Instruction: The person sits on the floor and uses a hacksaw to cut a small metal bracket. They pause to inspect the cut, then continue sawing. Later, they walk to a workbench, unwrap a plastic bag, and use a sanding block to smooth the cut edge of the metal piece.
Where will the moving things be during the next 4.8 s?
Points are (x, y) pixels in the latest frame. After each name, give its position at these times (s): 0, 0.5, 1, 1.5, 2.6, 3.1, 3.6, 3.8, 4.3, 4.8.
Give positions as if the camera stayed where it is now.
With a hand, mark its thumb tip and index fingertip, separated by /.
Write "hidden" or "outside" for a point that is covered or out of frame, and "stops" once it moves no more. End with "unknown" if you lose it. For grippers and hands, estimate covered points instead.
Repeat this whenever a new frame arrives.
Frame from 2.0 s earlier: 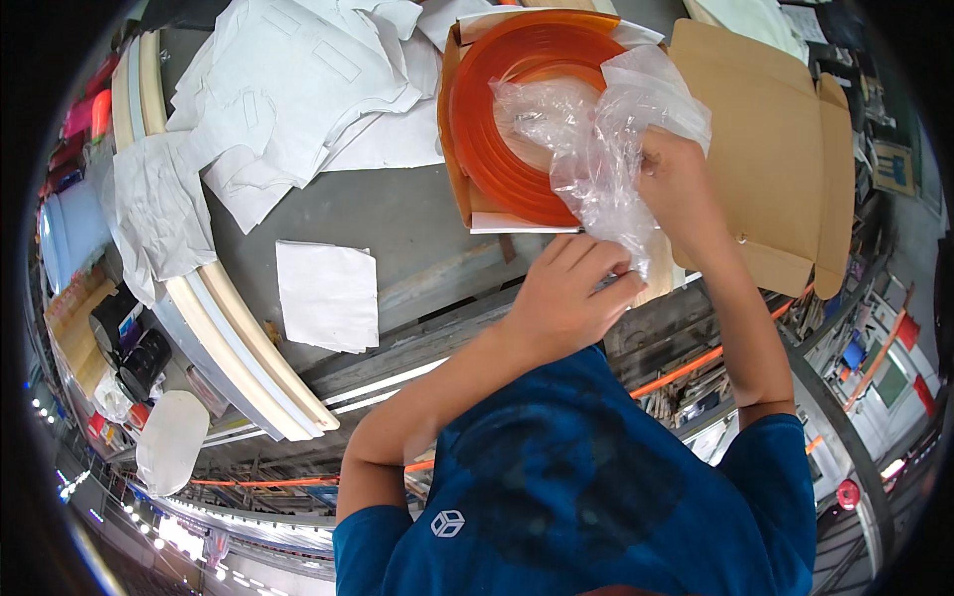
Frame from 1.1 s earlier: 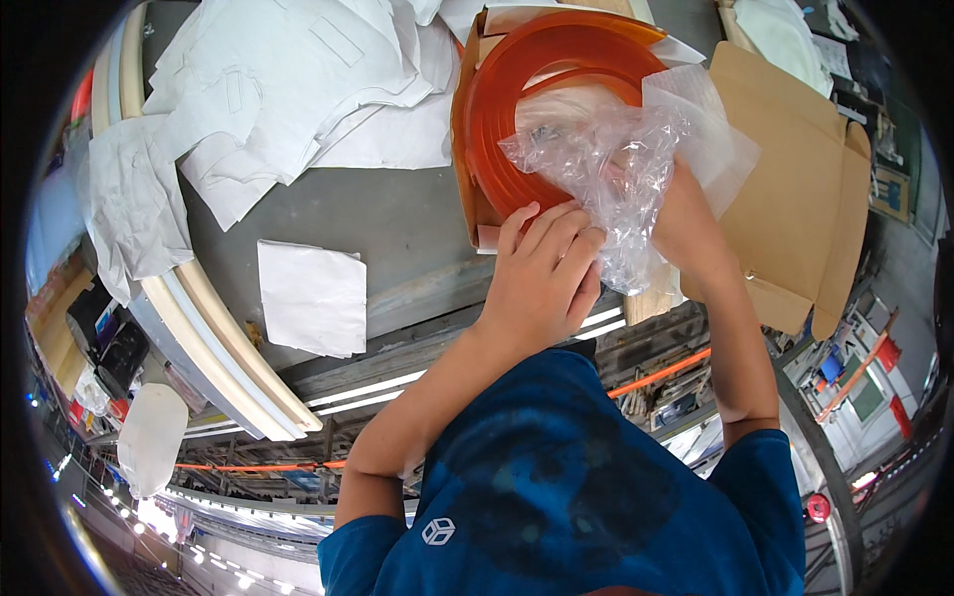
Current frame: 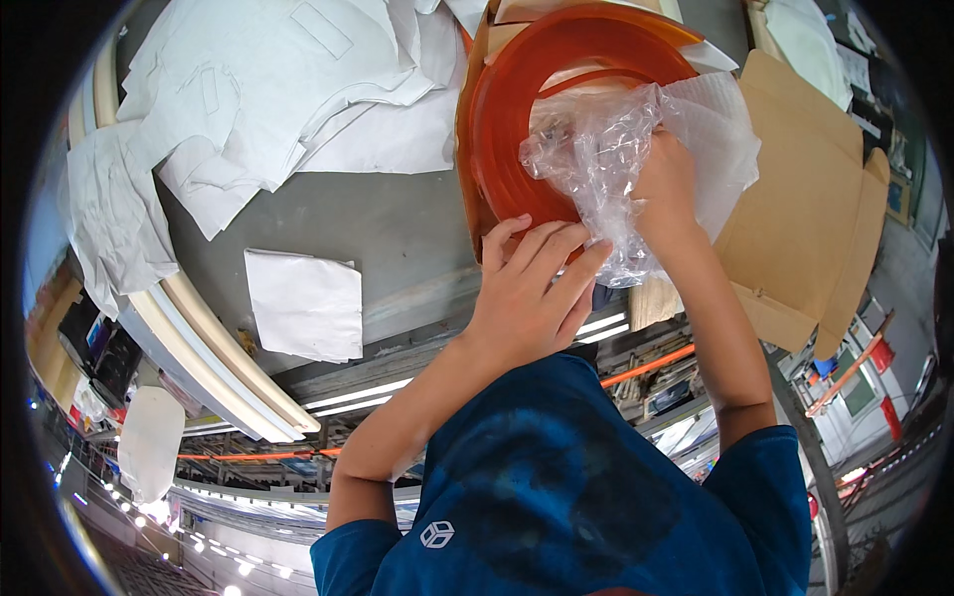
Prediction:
clear plastic bag: (626, 167) (665, 189) (713, 188) (713, 188) hidden hidden hidden hidden hidden hidden
small metal screw: hidden hidden (721, 319) (687, 411) (404, 419) (286, 456) (240, 467) (229, 469) hidden hidden
left hand: (583, 281)/(604, 251) (580, 260)/(590, 246) (671, 311)/(771, 290) (674, 408)/(695, 408) (407, 431)/(412, 418) (313, 493)/(319, 484) (255, 476)/(259, 471) (229, 481)/(233, 476) (212, 479)/(216, 475) (216, 474)/(219, 473)
right hand: (617, 163)/(614, 155) (677, 218)/(679, 193) (727, 331)/(743, 320) (726, 422)/(752, 415) (444, 378)/(443, 332) (305, 490)/(314, 476) (249, 467)/(261, 462) (220, 462)/(239, 461) (208, 468)/(216, 465) (201, 461)/(202, 455)

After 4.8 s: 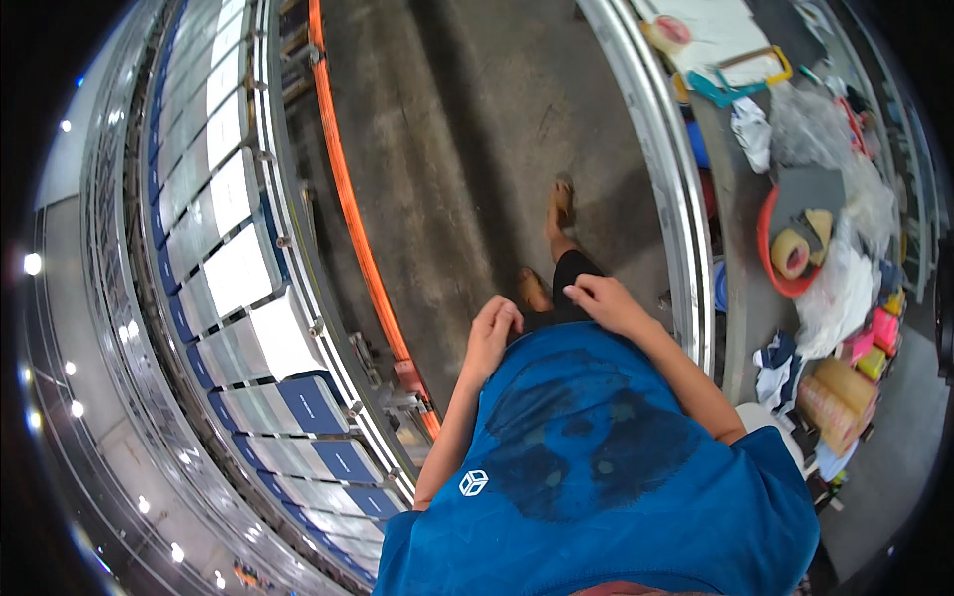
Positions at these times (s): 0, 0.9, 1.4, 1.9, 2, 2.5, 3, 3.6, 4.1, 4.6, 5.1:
left hand: (509, 306)/(516, 320) (470, 234)/(464, 227) (382, 275)/(380, 283) (361, 295)/(361, 297) (369, 291)/(369, 295) (370, 273)/(367, 276) (448, 252)/(448, 253) (366, 72)/(372, 71) outside outside outside
right hand: (568, 293)/(577, 302) (470, 212)/(460, 229) (506, 201)/(503, 207) (472, 191)/(469, 196) (467, 195)/(465, 197) (469, 177)/(466, 180) (479, 219)/(477, 224) (537, 111)/(536, 114) outside outside outside

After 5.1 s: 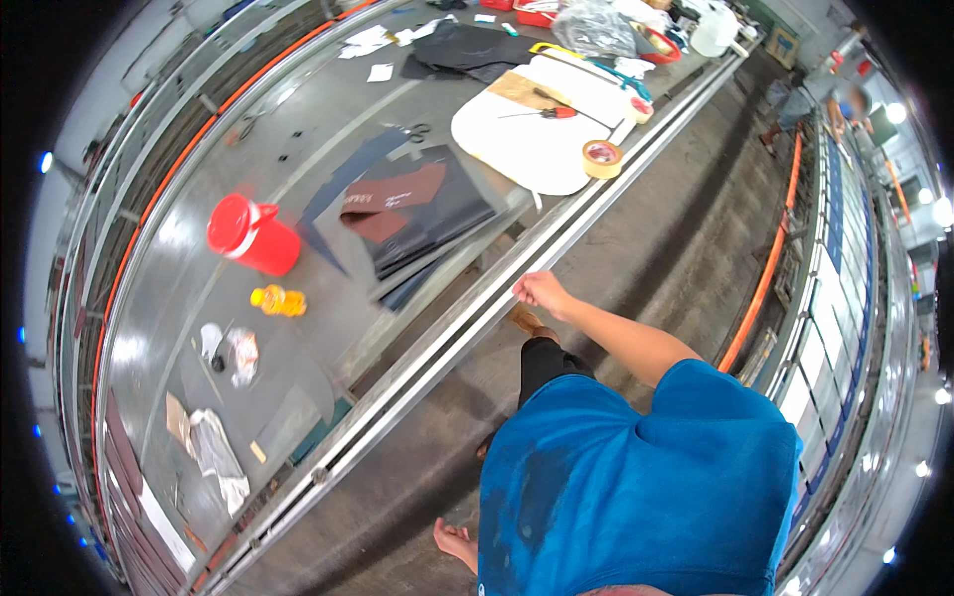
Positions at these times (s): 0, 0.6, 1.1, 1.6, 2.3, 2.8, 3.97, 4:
left hand: (441, 529)/(437, 520) (473, 403)/(474, 395) (544, 485)/(540, 477) (455, 511)/(449, 502) (620, 310)/(621, 298) (712, 278)/(719, 272) (717, 152)/(723, 149) (721, 151)/(727, 147)
right hand: (524, 288)/(513, 295) (507, 160)/(497, 163) (482, 343)/(480, 349) (587, 361)/(578, 359) (626, 303)/(613, 318) (682, 269)/(671, 273) (695, 155)/(693, 151) (699, 154)/(698, 149)

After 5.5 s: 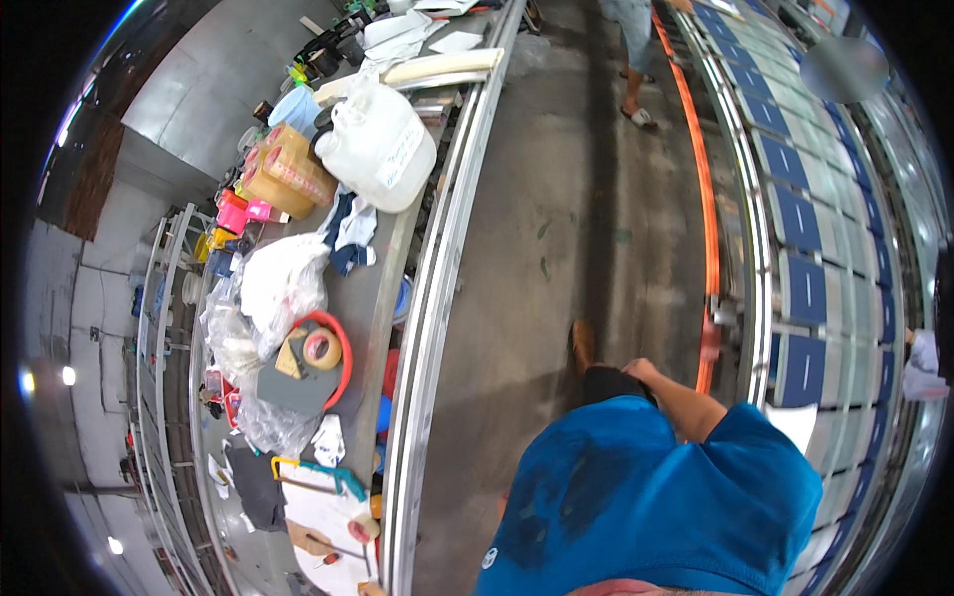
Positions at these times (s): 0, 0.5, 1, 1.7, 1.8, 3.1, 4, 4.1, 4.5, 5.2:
folded metal bracket: hidden (427, 107) (427, 107) (410, 132) (410, 148) (531, 589) outside outside hidden outside
scrap of tan masking tape: hidden hidden hidden (377, 105) (375, 120) outside outside outside outside hidden
left hand: (517, 489)/(517, 487) (503, 343)/(499, 334) (466, 195)/(458, 192) (400, 99)/(382, 118) (400, 113)/(382, 132) outside outside outside unknown
right hand: (622, 370)/(623, 368) (495, 187)/(495, 195) (439, 117)/(448, 117) (441, 107)/(449, 110) (440, 121)/(447, 125) outside outside outside outside outside

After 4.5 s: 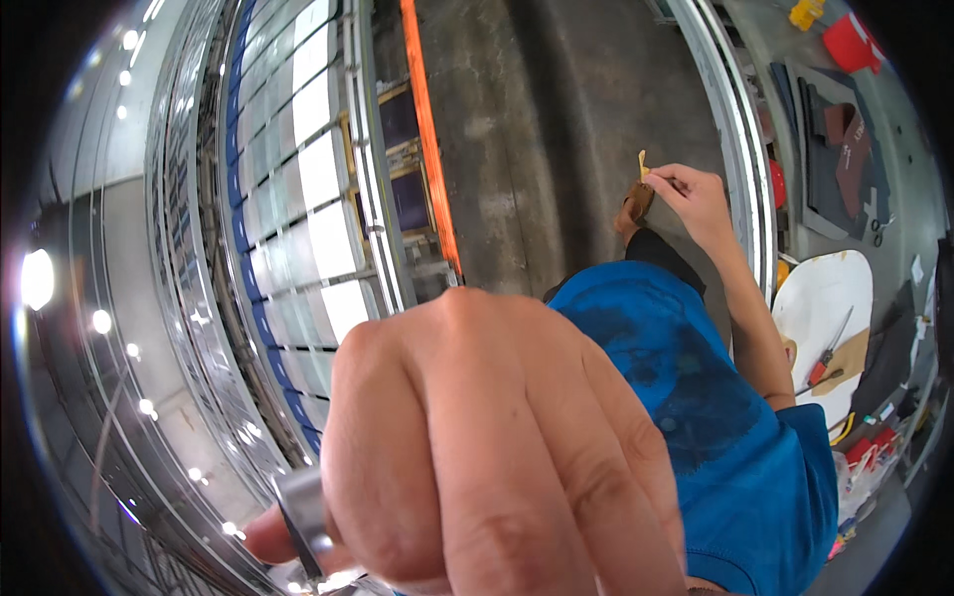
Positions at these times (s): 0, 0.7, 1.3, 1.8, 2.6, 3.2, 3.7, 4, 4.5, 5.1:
folded metal bracket: (303, 514) (484, 11) outside outside outside outside outside hidden hidden hidden
strip of tan masking tape: (451, 202) outside outside outside outside outside hidden hidden hidden hidden
strip of tan masking tape: (476, 301) (468, 34) outside outside outside hidden hidden hidden hidden hidden
left hand: (191, 532)/outside outside outside outside outside outside outside unknown
right hand: (652, 181)/(656, 178) outside outside outside (624, 92)/(622, 100) outside unknown

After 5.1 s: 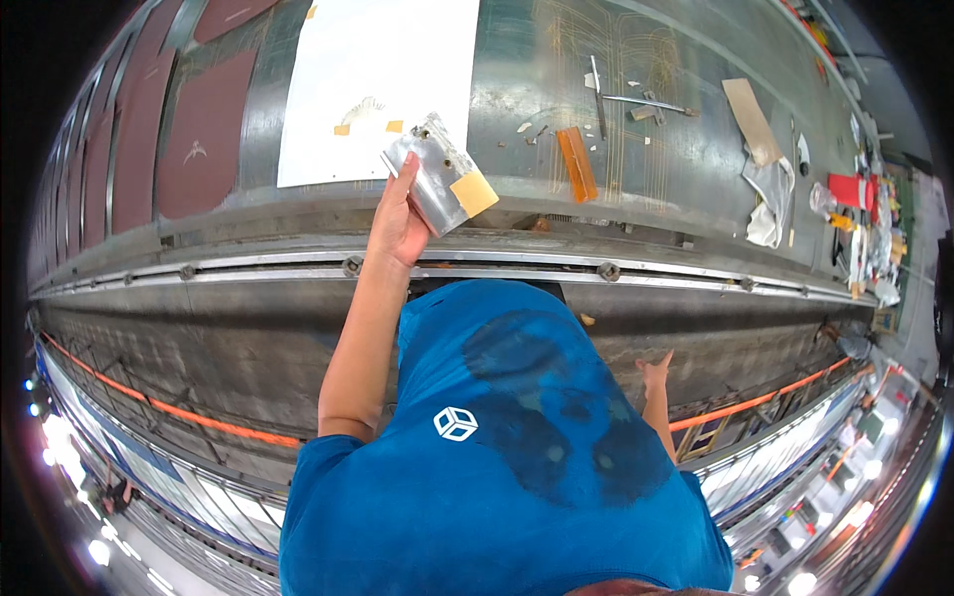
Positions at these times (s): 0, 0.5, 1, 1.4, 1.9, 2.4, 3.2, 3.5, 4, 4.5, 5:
folded metal bracket: (440, 174) (450, 179) (417, 177) (461, 206) (363, 200) (353, 249) (383, 184) (432, 161) (384, 155) (410, 157) (470, 179)
strip of tan masking tape: hidden hidden hidden hidden (387, 246) (409, 291) (429, 260) (496, 204) (575, 239) (630, 322) hidden
left hand: (413, 158)/(422, 151) (436, 160)/(468, 157) (390, 154)/(441, 139) (439, 187)/(479, 206) (337, 181)/(398, 145) (363, 203)/(401, 214) (338, 160)/(389, 162) (442, 157)/(419, 130) (364, 147)/(372, 130) (396, 143)/(396, 131) (472, 174)/(461, 153)
right hand: (653, 357)/(663, 353) (520, 221)/(526, 184) (448, 235)/(447, 213) (468, 252)/(473, 236) (469, 237)/(460, 231) (432, 295)/(424, 281) (451, 270)/(458, 261) (499, 231)/(510, 220) (580, 242)/(588, 239) (630, 319)/(638, 325) (520, 233)/(509, 219)

